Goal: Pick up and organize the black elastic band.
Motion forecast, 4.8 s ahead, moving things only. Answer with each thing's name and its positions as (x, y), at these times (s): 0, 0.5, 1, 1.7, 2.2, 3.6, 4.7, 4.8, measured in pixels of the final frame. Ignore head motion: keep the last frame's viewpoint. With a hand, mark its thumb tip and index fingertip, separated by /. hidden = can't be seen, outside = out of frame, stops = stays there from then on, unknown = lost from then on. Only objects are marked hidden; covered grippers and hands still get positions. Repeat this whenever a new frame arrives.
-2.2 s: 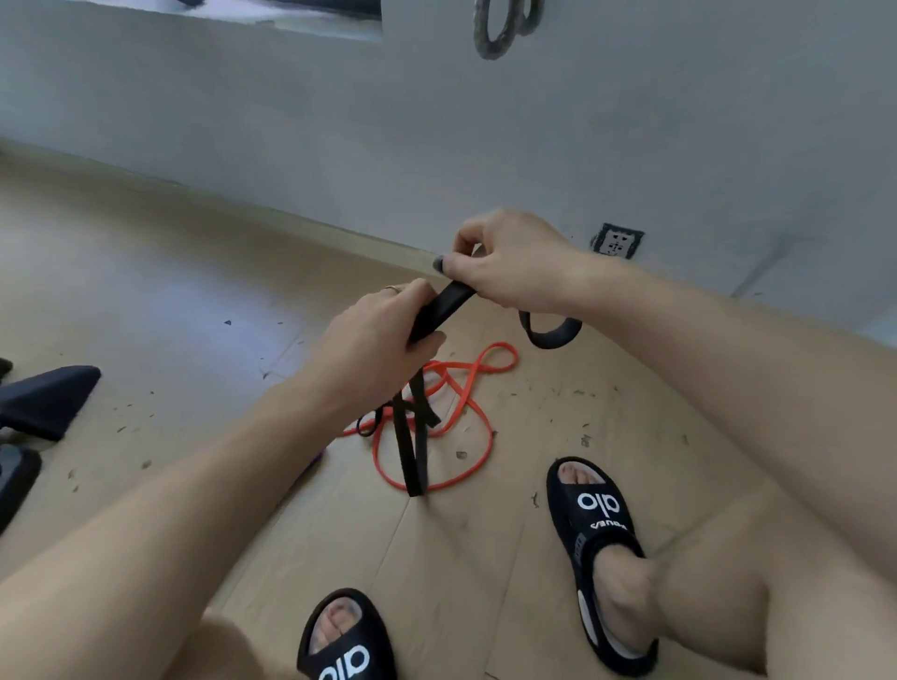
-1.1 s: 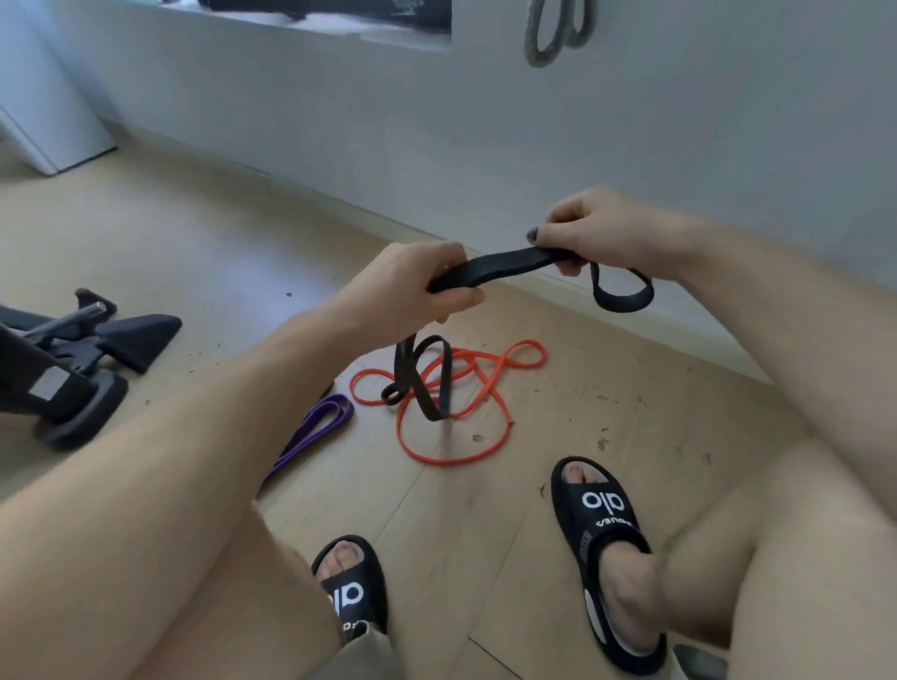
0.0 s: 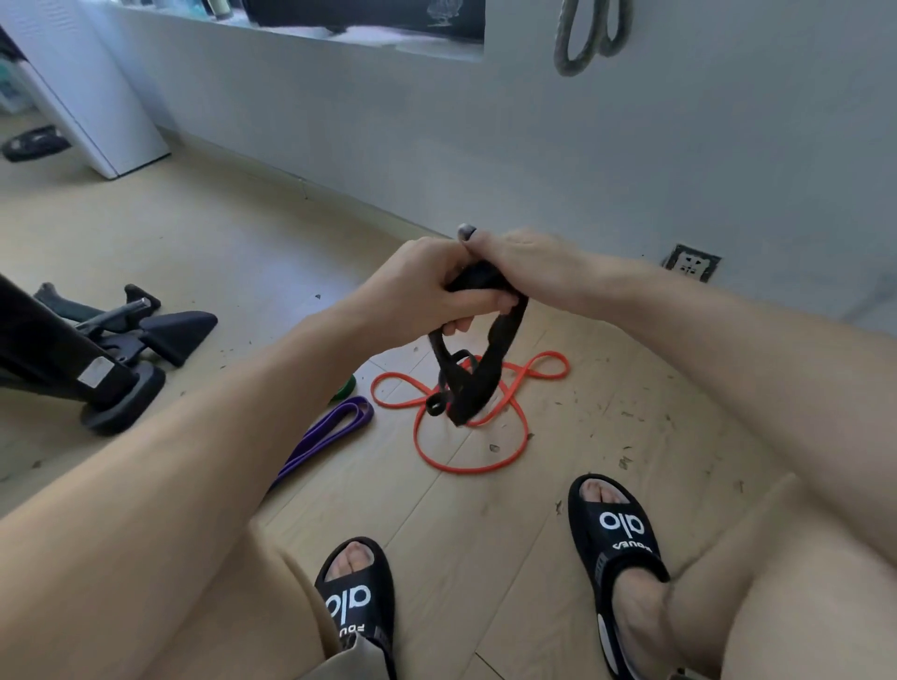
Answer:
black elastic band: (469, 280) (442, 284) (448, 269) (435, 275) (444, 285) (451, 307) (476, 283) (480, 285)
left hand: (504, 300)/(487, 303) (462, 303)/(452, 305) (472, 286)/(451, 288) (465, 290)/(446, 303) (451, 313)/(433, 317) (468, 323)/(471, 323) (431, 305)/(405, 319) (435, 295)/(407, 322)
right hand: (456, 229)/(467, 309) (538, 193)/(555, 261) (484, 218)/(526, 244) (456, 239)/(495, 277) (490, 238)/(533, 256) (436, 286)/(472, 320) (496, 282)/(538, 295) (497, 281)/(545, 293)

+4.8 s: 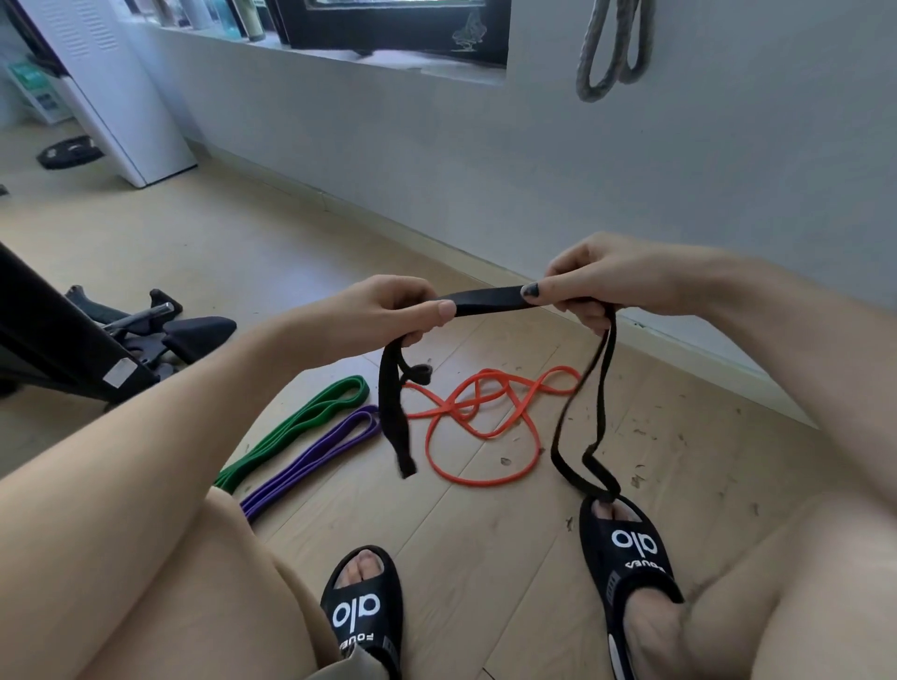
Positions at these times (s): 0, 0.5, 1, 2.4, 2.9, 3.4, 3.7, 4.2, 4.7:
black elastic band: (505, 299) (526, 311) (534, 293) (609, 322) (562, 349) (585, 338) (581, 355) (586, 354) (564, 364)
left hand: (461, 307)/(432, 332) (471, 306)/(466, 324) (448, 311)/(458, 335) (469, 316)/(458, 351) (474, 301)/(469, 349) (471, 307)/(466, 342) (472, 325)/(461, 344) (451, 317)/(452, 349) (452, 313)/(462, 348)
right hand: (521, 295)/(568, 309) (466, 277)/(483, 322) (498, 277)/(527, 303) (525, 277)/(552, 309) (482, 313)/(493, 337) (499, 286)/(520, 312) (478, 296)/(496, 330) (508, 294)/(528, 314) (478, 290)/(502, 321)

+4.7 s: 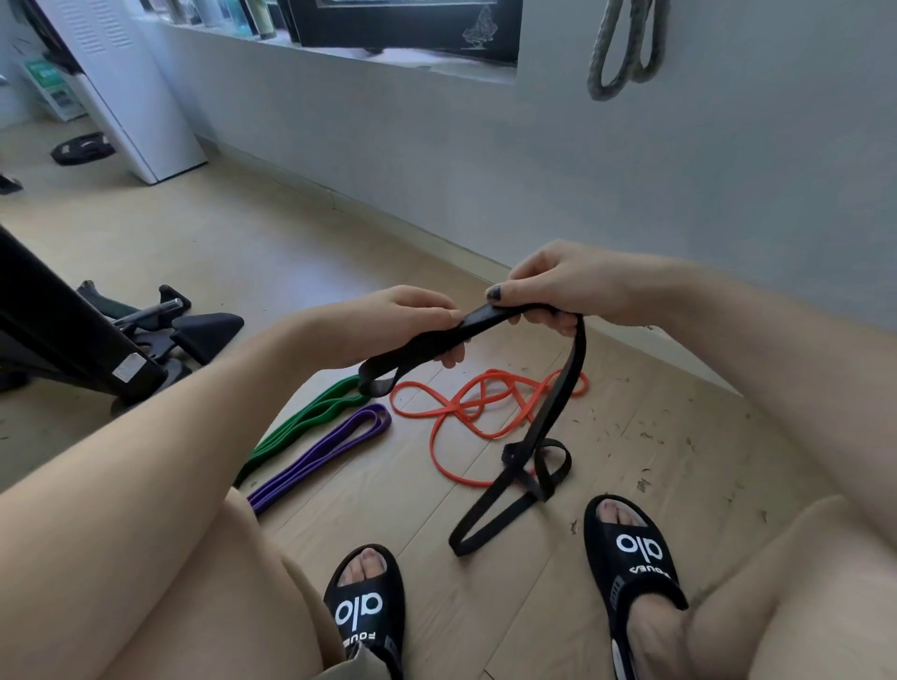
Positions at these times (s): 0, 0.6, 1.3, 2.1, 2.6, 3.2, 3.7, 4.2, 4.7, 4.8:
black elastic band: (572, 367) (552, 378) (594, 368) (559, 379) (553, 355) (543, 326) (547, 325) (528, 284) (513, 260) (510, 252)
left hand: (459, 314)/(468, 349) (458, 305)/(475, 329) (419, 306)/(416, 308) (491, 335)/(493, 326) (440, 294)/(432, 299) (407, 384)/(414, 363) (479, 313)/(481, 312) (436, 286)/(423, 302) (420, 346)/(430, 353) (431, 358)/(444, 355)
right hand: (485, 291)/(510, 323) (475, 303)/(492, 335) (519, 288)/(536, 314) (474, 297)/(496, 335) (511, 340)/(510, 332) (504, 306)/(499, 296) (509, 315)/(499, 297) (528, 317)/(521, 284) (528, 284)/(514, 245) (524, 277)/(504, 234)

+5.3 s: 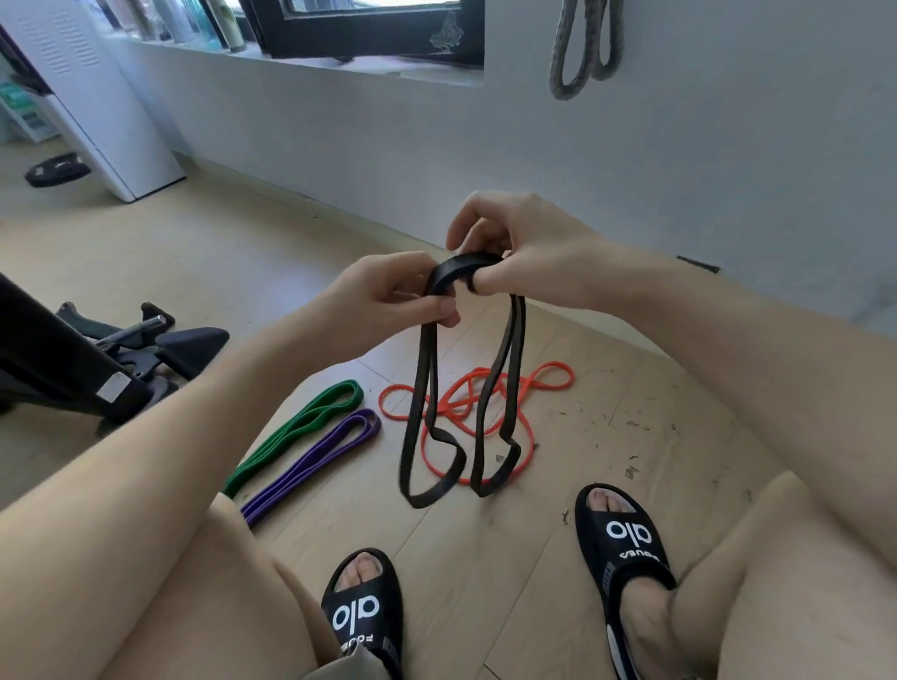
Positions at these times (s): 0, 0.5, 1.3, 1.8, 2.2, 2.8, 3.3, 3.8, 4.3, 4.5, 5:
black elastic band: (472, 262) (466, 270) (467, 270) (477, 274) (464, 330) (468, 338) (462, 338) (455, 324) (432, 328) (432, 350) (439, 343)
left hand: (442, 309)/(446, 302) (402, 302)/(405, 307) (436, 312)/(440, 311) (446, 333)/(449, 335) (486, 346)/(494, 323) (506, 326)/(502, 314) (483, 362)/(485, 351) (461, 349)/(460, 352) (447, 339)/(440, 352) (471, 359)/(458, 363) (453, 359)/(459, 350)
right hand: (479, 284)/(454, 251) (489, 295)/(478, 265) (458, 291)/(453, 255) (473, 302)/(461, 280) (431, 262)/(435, 251) (441, 224)/(451, 213) (487, 183)/(491, 184) (543, 227)/(562, 209) (546, 274)/(538, 263) (457, 260)/(439, 266) (432, 305)/(436, 304)

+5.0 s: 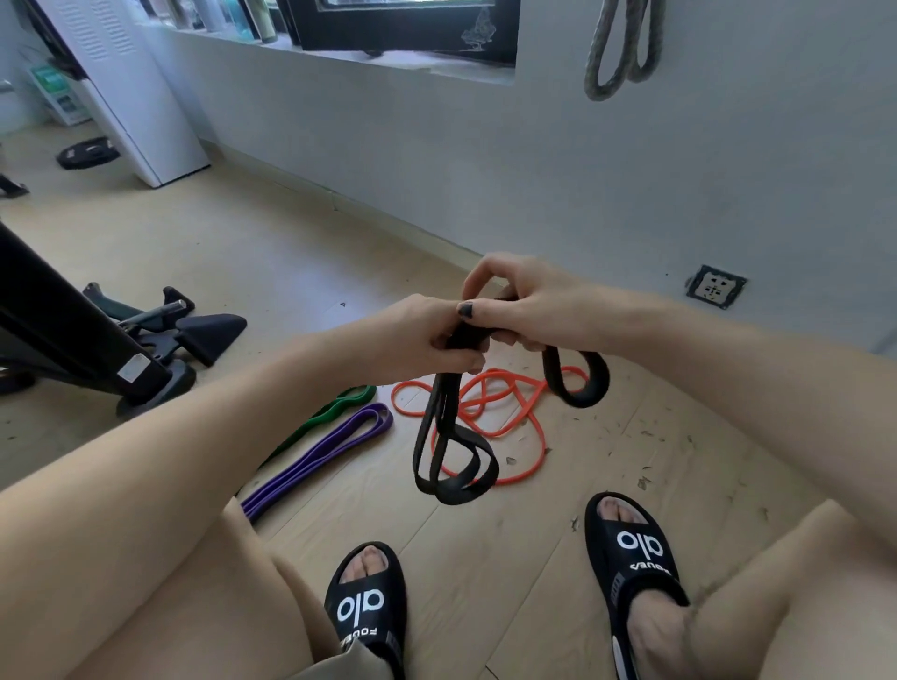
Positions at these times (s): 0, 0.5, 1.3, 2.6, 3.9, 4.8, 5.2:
black elastic band: (462, 341) (461, 307) (461, 317) (457, 322) (377, 379) (308, 521) (300, 505)
left hand: (475, 358)/(481, 349) (451, 362)/(458, 353) (449, 363)/(445, 368) (437, 383)/(422, 389) (311, 423)/(296, 415) (279, 555)/(271, 548) (255, 564)/(247, 538)
right hand: (459, 302)/(463, 302) (475, 247)/(484, 254) (478, 268)/(486, 272) (496, 255)/(507, 263) (429, 347)/(446, 359) (337, 482)/(346, 477) (334, 475)/(348, 461)

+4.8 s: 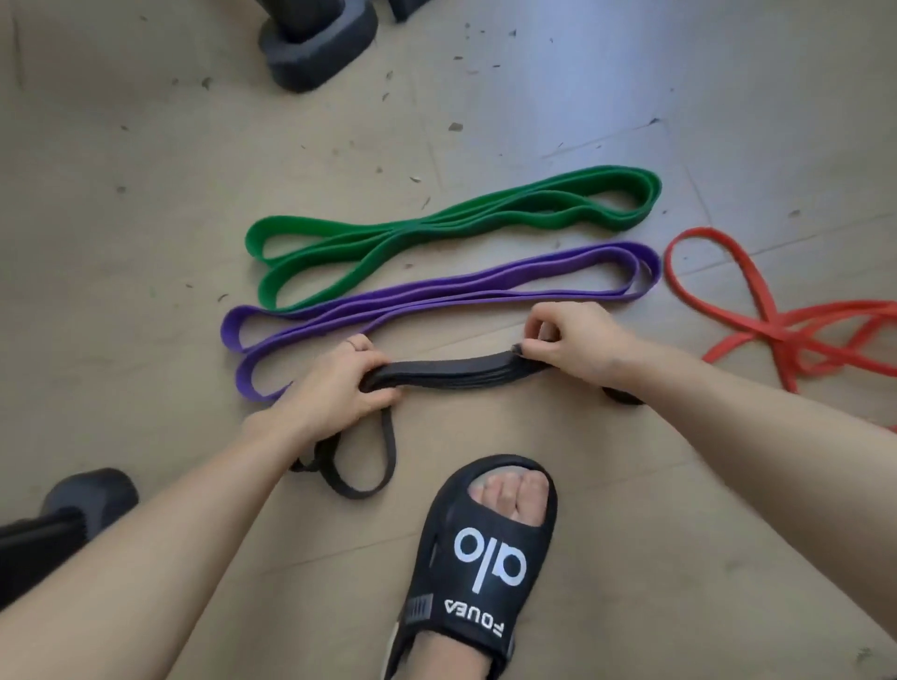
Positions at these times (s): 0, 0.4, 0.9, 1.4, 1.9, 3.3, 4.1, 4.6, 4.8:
black elastic band: (455, 373) (454, 346) (454, 351) (453, 351) (460, 351) (445, 366) (451, 365) stops
left hand: (403, 394)/(396, 374) (371, 388)/(371, 345) (342, 403)/(337, 389) (341, 404)/(331, 377) (409, 407)/(387, 341) (326, 443)/(324, 404) (306, 438)/(305, 409) (313, 433)/(303, 406) (348, 449)/(325, 390)
right hand: (518, 346)/(532, 343) (521, 337)/(547, 320) (532, 401)/(543, 313) (541, 386)/(530, 326) (529, 383)/(522, 315) (544, 354)/(544, 334) (585, 343)/(592, 326) (588, 345)/(593, 328) (584, 343)/(585, 321)

